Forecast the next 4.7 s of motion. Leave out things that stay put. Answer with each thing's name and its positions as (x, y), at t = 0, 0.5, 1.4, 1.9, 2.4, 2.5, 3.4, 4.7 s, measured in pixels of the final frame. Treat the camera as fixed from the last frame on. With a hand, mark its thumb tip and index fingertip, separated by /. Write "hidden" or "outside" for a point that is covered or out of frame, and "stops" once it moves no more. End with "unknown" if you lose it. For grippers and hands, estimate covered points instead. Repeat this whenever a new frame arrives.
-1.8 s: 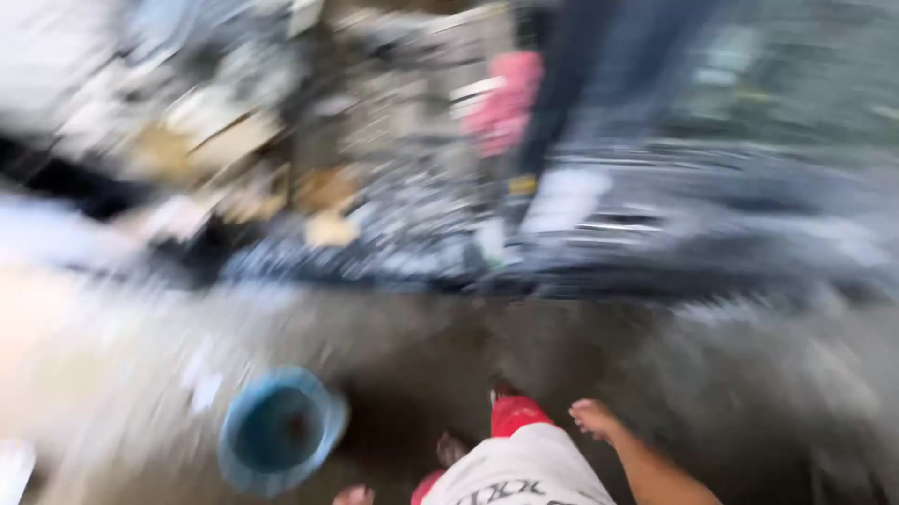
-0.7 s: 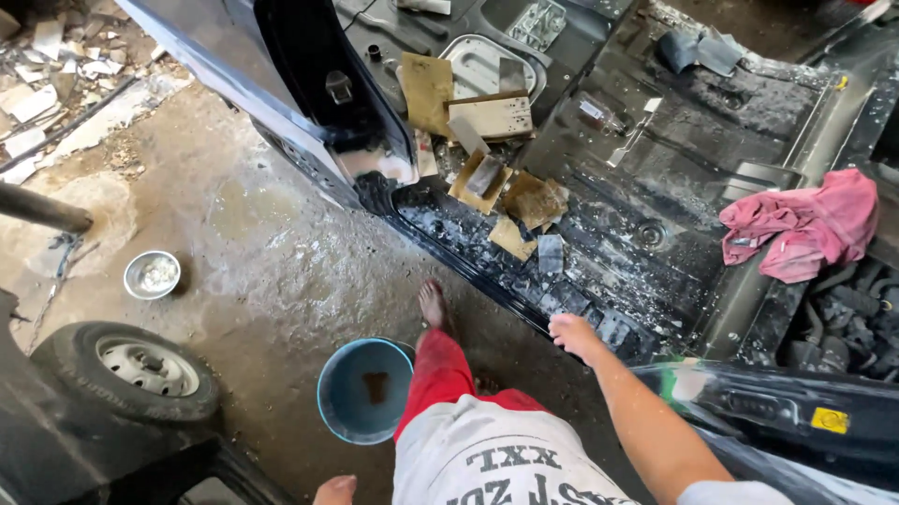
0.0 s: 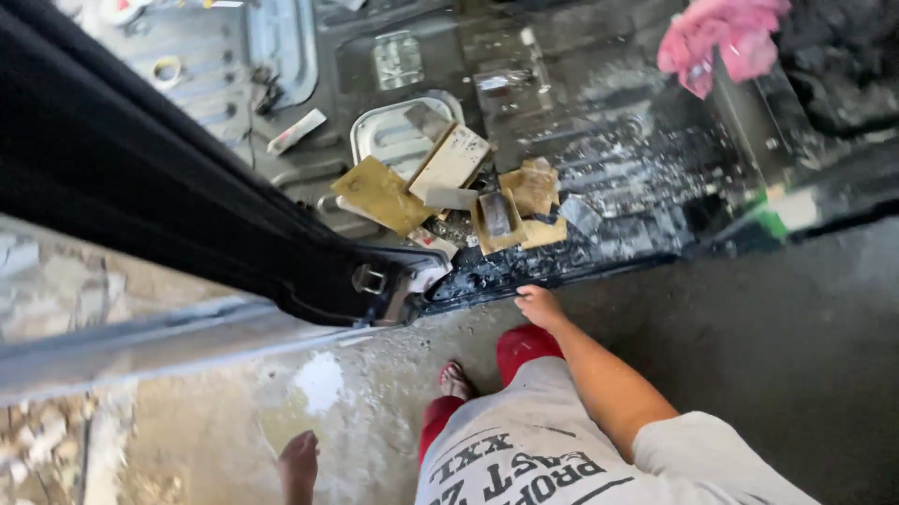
gray sanding block wrapped in sandpaper: (496, 213) (496, 213) (496, 213) (538, 307) (580, 402) (598, 446) (633, 401) (434, 266)
worn yellow-brown sponge: (553, 437) (553, 437) (553, 437) (553, 437) (553, 437) (553, 437) hidden (388, 260)
left hand: (314, 433)/(319, 435) (378, 428)/(372, 445) unknown
right hand: (519, 300)/(518, 293) (552, 349)/(552, 352) (474, 225)/(503, 215) (485, 209)/(496, 204) (587, 392)/(580, 392) (606, 444)/(595, 430) (621, 396)/(619, 390) (423, 293)/(427, 283)

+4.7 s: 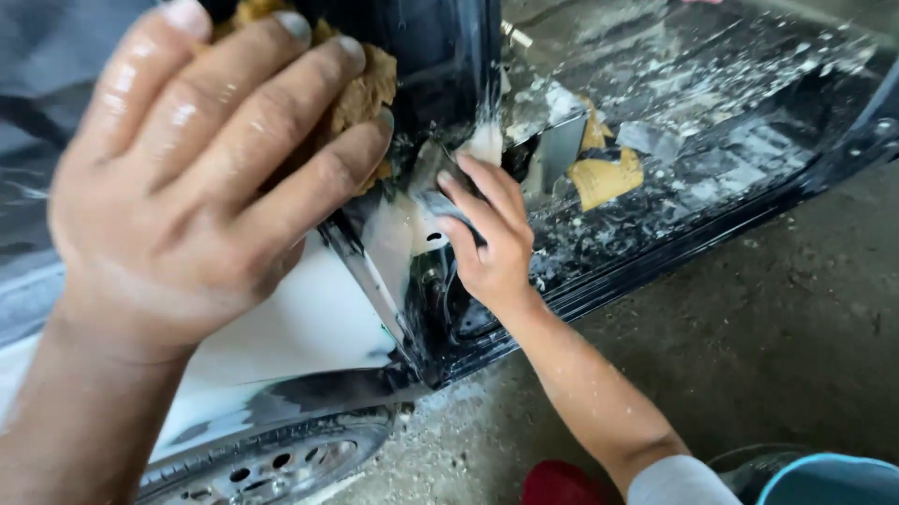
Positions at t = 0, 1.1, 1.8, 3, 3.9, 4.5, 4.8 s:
worn yellow-brown sponge: (326, 87) (313, 96) (314, 85) (303, 92) (294, 100) (296, 111) (300, 100)
left hand: (346, 131)/(370, 128) (327, 167)/(357, 127) (336, 115)/(354, 116) (315, 144)/(348, 124) (343, 132)/(339, 124) (322, 159)/(340, 133) (324, 138)/(344, 125)
right hand: (442, 212)/(446, 175) (437, 223)/(445, 192) (451, 239)/(462, 209) (442, 229)/(449, 200) (448, 229)/(460, 199) (452, 237)/(451, 206) (454, 237)/(452, 205)

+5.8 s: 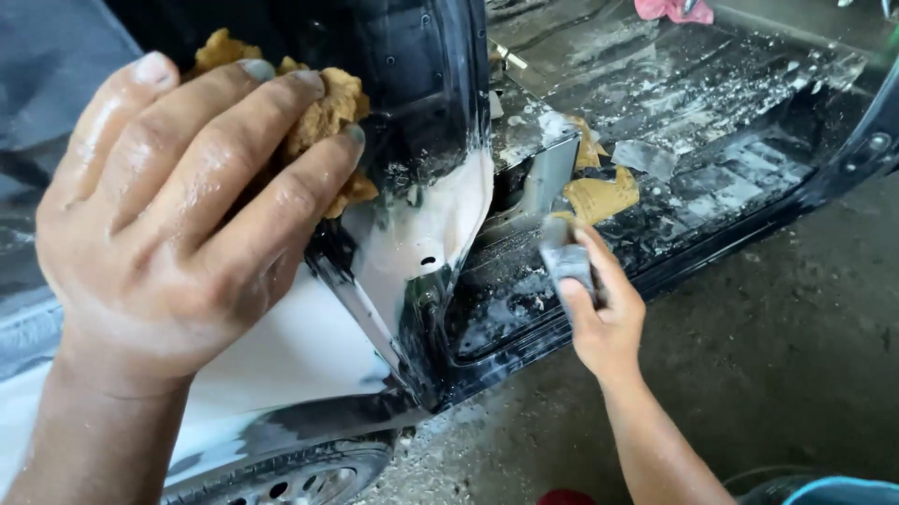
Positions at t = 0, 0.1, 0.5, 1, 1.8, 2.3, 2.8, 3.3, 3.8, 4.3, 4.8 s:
gray sanding block wrapped in sandpaper: (567, 262) (514, 249) (431, 214) (436, 210) (430, 229) (425, 214) (425, 215) (421, 228) (423, 243) stops
worn yellow-brown sponge: (303, 119) (306, 120) (308, 125) (303, 103) (291, 117) (270, 123) (256, 130) (257, 129) (265, 126) (242, 130) (252, 130)
left hand: (332, 155)/(342, 143) (344, 156)/(345, 145) (346, 171)/(347, 149) (329, 162)/(342, 131) (317, 158)/(338, 140) (286, 166)/(316, 145) (269, 169)/(306, 141) (279, 162)/(306, 143) (277, 159)/(312, 142) (266, 170)/(290, 153) (283, 168)/(299, 152)
right hand: (568, 279)/(581, 233) (516, 270)/(512, 245) (438, 241)/(438, 210) (446, 236)/(432, 200) (432, 262)/(408, 236) (437, 249)/(405, 218) (436, 253)/(406, 220) (428, 267)/(398, 234) (416, 271)/(405, 240) (411, 269)/(397, 237) (409, 266)/(395, 232)

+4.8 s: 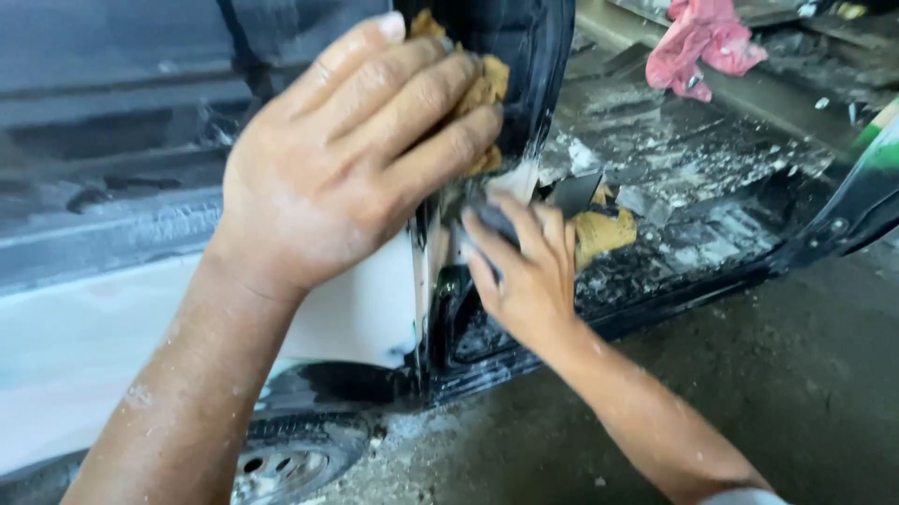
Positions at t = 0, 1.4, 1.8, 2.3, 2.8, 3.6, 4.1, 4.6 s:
gray sanding block wrapped in sandpaper: (486, 227) (488, 236) (487, 227) (500, 230) (498, 219) (501, 242) (518, 227) (501, 226)
worn yellow-brown sponge: (466, 90) (470, 89) (474, 84) (480, 87) (488, 89) (504, 157) (512, 186) (506, 188)
left hand: (482, 123)/(491, 115) (483, 126)/(495, 111) (484, 119)/(496, 104) (486, 128)/(503, 108) (511, 201)/(505, 110) (501, 154)/(484, 173) (507, 207)/(522, 198) (494, 186)/(508, 173)
right hand: (465, 250)/(465, 215) (463, 260)/(467, 223) (470, 236)/(469, 209) (476, 252)/(486, 216) (477, 240)/(475, 205) (480, 250)/(480, 226) (500, 237)/(495, 211) (492, 255)/(479, 231)

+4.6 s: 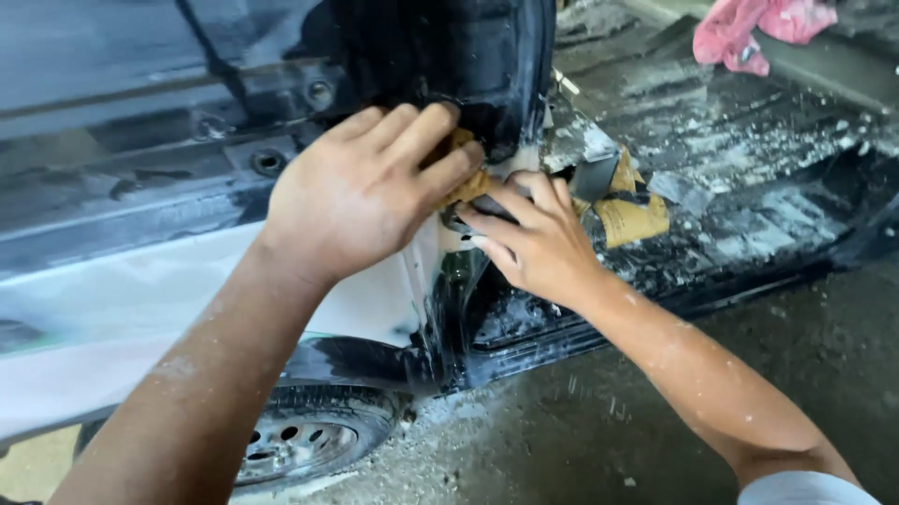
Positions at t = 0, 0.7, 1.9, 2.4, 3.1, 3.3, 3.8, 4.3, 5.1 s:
gray sanding block wrapped in sandpaper: (486, 209) (492, 215) (462, 260) (462, 251) (454, 263) (454, 269) (456, 259) (461, 253) (458, 244)
worn yellow-brown sponge: (461, 168) (455, 168) (472, 155) (475, 148) (474, 157) (480, 153) (480, 155) stops
left hand: (450, 167)/(462, 154) (442, 168)/(457, 148) (475, 152)/(484, 130) (481, 152)/(487, 125) (471, 165)/(487, 134) (482, 153)/(490, 132) (482, 147)/(485, 132) (482, 160)/(483, 134) (479, 161)/(483, 131)
right hand: (480, 238)/(463, 214) (480, 230)/(472, 202) (470, 245)/(465, 233) (469, 240)/(467, 229) (456, 246)/(459, 230) (462, 251)/(462, 242) (462, 237)/(458, 230) (463, 226)/(459, 215) (460, 212)/(464, 197)

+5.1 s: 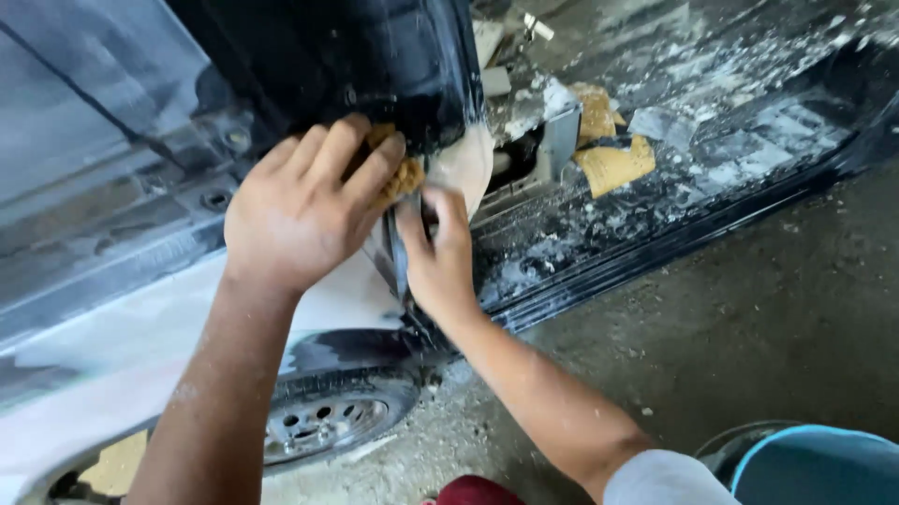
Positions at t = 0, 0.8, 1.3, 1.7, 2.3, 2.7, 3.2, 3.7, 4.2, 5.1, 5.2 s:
gray sanding block wrapped in sandpaper: (412, 236) (414, 237) (415, 226) (414, 240) (475, 307) (421, 245) (420, 239) (422, 236) (415, 224) (422, 254) (417, 219)
worn yellow-brown sponge: (393, 167) (391, 169) (394, 173) (392, 171) (390, 172) (400, 168) (404, 173) (409, 172) (407, 157) (420, 155) (422, 155)
left hand: (398, 167)/(393, 140) (399, 172)/(392, 142) (396, 173)/(392, 139) (393, 171)/(392, 142) (398, 181)/(391, 139) (414, 177)/(400, 132) (406, 176)/(407, 142) (424, 192)/(410, 141) (401, 166)/(415, 151) (418, 155)/(415, 144) (421, 157)/(421, 146)
right hand: (404, 208)/(411, 190) (409, 213)/(410, 191) (407, 203)/(409, 181) (408, 217)/(409, 201) (482, 291)/(466, 278) (421, 247)/(417, 216) (420, 244)/(415, 208) (421, 235)/(411, 208) (415, 225)/(409, 196) (423, 256)/(416, 228) (414, 212)/(416, 187)

